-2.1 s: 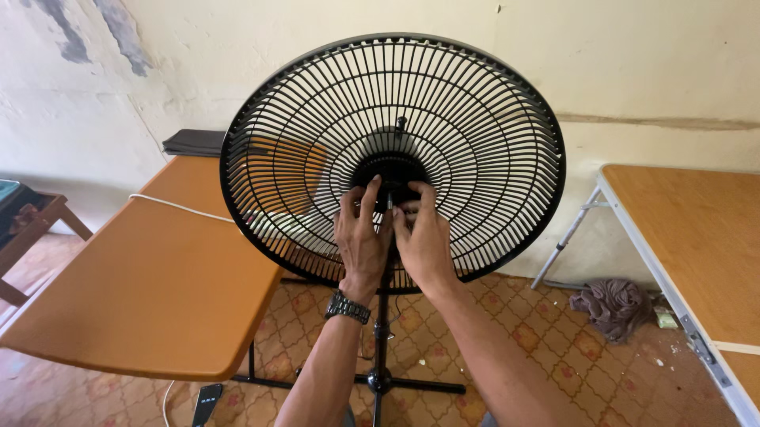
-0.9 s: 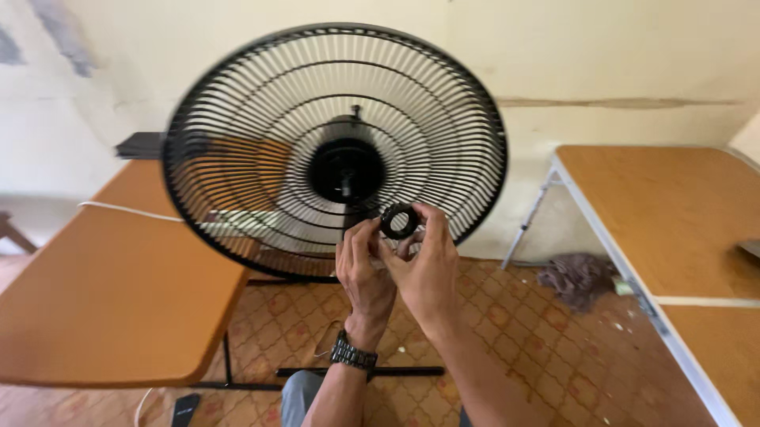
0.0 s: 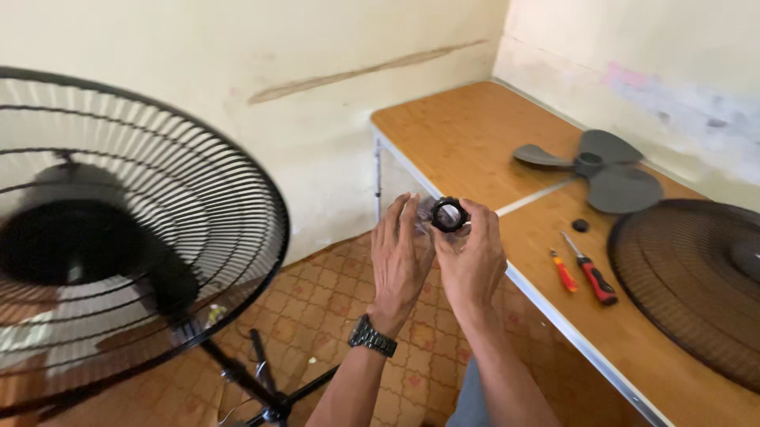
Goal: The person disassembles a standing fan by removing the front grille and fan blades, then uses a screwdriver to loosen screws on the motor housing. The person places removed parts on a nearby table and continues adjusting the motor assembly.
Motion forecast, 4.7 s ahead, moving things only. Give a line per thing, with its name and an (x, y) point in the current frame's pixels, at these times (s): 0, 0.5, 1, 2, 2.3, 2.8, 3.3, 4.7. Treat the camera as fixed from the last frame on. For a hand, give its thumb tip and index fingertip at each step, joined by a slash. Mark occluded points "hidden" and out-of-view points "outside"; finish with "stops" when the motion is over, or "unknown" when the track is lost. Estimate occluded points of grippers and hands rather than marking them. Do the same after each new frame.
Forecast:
black plastic ring nut: (448, 215) (534, 214) (572, 207) (555, 211) stops
left hand: (430, 235)/(412, 197) (512, 226)/(508, 191) (546, 221)/(544, 188) (533, 224)/(533, 192) (530, 225)/(529, 192) (515, 204)/(515, 181) (451, 199)/(448, 177) (145, 276)/(117, 263)
right hand: (433, 226)/(463, 203) (514, 227)/(548, 208) (554, 218)/(584, 202) (539, 216)/(562, 211) (543, 217)/(567, 210) (545, 193)/(559, 184) (471, 183)/(487, 179) (196, 235)/(214, 222)

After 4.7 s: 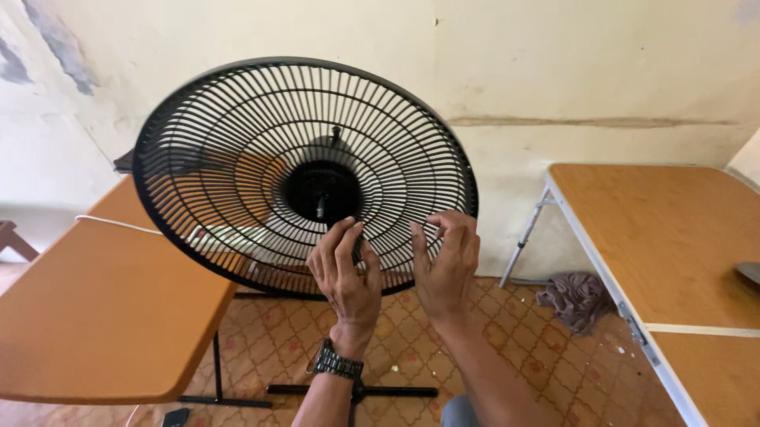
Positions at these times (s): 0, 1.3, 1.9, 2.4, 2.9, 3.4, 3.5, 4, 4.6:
black rear fan grille with open hub: (313, 184) (313, 184) (331, 184) (330, 192) (348, 210) (425, 218) (444, 223) (534, 244) (623, 261)
left hand: (365, 240)/(357, 224) (168, 226)/(133, 218) (172, 238)/(174, 231) (162, 250)/(166, 241) (175, 268)/(180, 260) (262, 257)/(263, 250) (283, 256)/(282, 247) (383, 245)/(376, 235) (469, 231)/(459, 211)
right hand: (413, 224)/(432, 219) (465, 179)/(505, 166) (474, 184)/(482, 179) (481, 192)/(488, 184) (508, 214)/(515, 208) (604, 241)/(613, 236) (632, 248)/(642, 243) (759, 301)/outside outside

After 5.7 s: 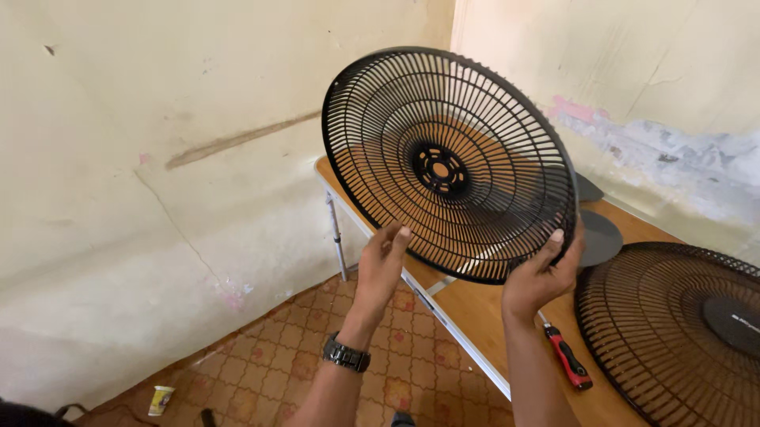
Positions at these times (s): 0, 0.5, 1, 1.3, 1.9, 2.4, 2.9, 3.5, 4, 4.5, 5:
black rear fan grille with open hub: (444, 167) (404, 163) (400, 180) (415, 168) (439, 160) (447, 146) (446, 139) (446, 141) (447, 147) stops
left hand: (406, 228)/(403, 222) (378, 159)/(399, 149) (354, 203)/(355, 199) (372, 195)/(371, 195) (405, 191)/(374, 189) (424, 180)/(390, 172) (419, 173)/(394, 168) (414, 183)/(395, 173) (410, 190)/(397, 168) (371, 227)/(357, 197) (300, 290)/(276, 257)
right hand: (561, 233)/(576, 214) (517, 219)/(518, 187) (473, 221)/(469, 187) (480, 206)/(478, 171) (472, 208)/(472, 171) (477, 196)/(471, 160) (466, 185)/(463, 156) (465, 189)/(463, 161) (445, 191)/(454, 165) (393, 224)/(407, 193) (308, 286)/(321, 250)

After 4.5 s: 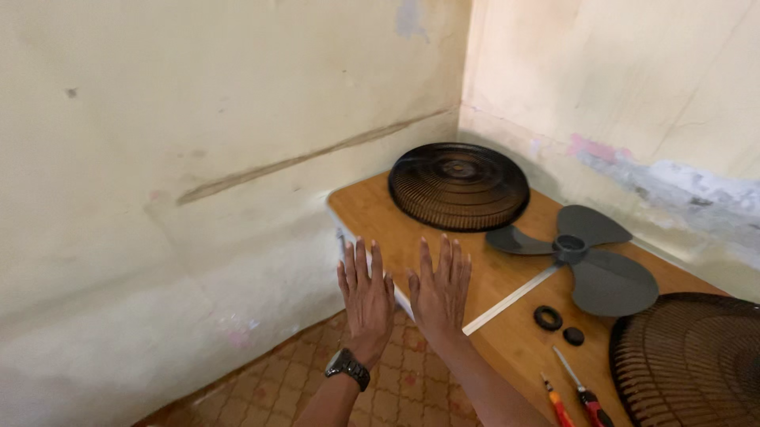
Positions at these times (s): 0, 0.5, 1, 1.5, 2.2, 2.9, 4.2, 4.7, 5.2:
red and black screwdriver: (587, 399) (587, 399) (587, 399) (587, 399) (587, 399) (579, 385) (555, 366) (410, 425) outside
left hand: (388, 272)/(373, 241) (315, 344)/(291, 309) outside/(132, 416) outside (363, 402)/(347, 359) (499, 407)/(491, 367) (461, 395)/(451, 353) (373, 407)/(361, 368) outside
right hand: (410, 270)/(425, 238) (324, 339)/(337, 301) outside/(197, 392) outside (379, 422)/(394, 375) (580, 423)/(589, 397) (561, 396)/(575, 373) outside/(416, 409) outside

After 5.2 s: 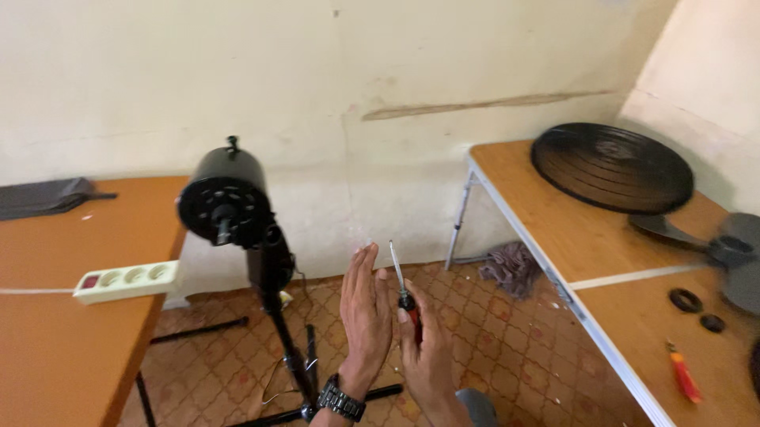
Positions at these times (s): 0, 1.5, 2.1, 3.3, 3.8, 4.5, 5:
red and black screwdriver: (408, 307) (269, 287) (269, 285) (275, 284) (290, 257) (294, 251) (286, 232)
left hand: (384, 273)/(373, 247) (214, 189)/(196, 171) (221, 186)/(221, 166) (229, 187)/(225, 167) (230, 163)/(233, 162) (229, 168)/(237, 153) (230, 167)/(235, 151)
right hand: (402, 312)/(410, 285) (277, 266)/(277, 259) (283, 260)/(278, 257) (289, 256)/(284, 253) (303, 234)/(301, 237) (306, 232)/(305, 231) (296, 239)/(297, 218)

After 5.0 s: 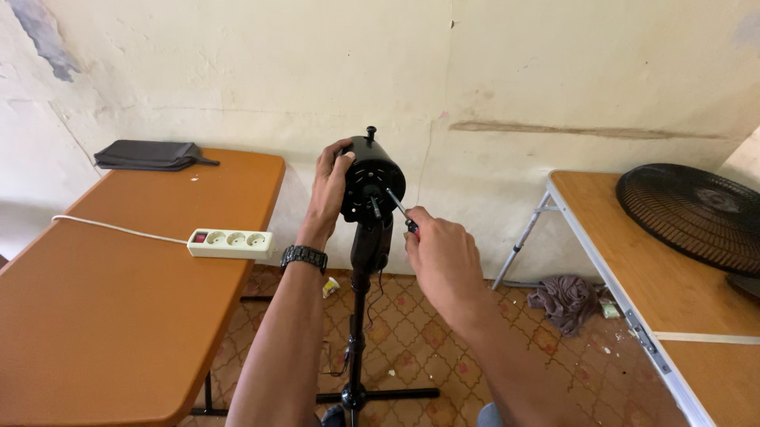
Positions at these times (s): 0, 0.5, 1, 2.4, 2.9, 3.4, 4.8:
red and black screwdriver: (411, 225) (407, 236) (393, 226) (397, 241) stops
left hand: (348, 156)/(350, 143) (332, 182)/(313, 176) (385, 209)/(385, 221) (383, 207)/(393, 219) (383, 205)/(384, 220) (381, 207)/(389, 218) (383, 205)/(392, 216)
right hand: (406, 233)/(407, 214) (408, 245)/(409, 226) (394, 248)/(402, 235) (386, 268)/(414, 252) stops

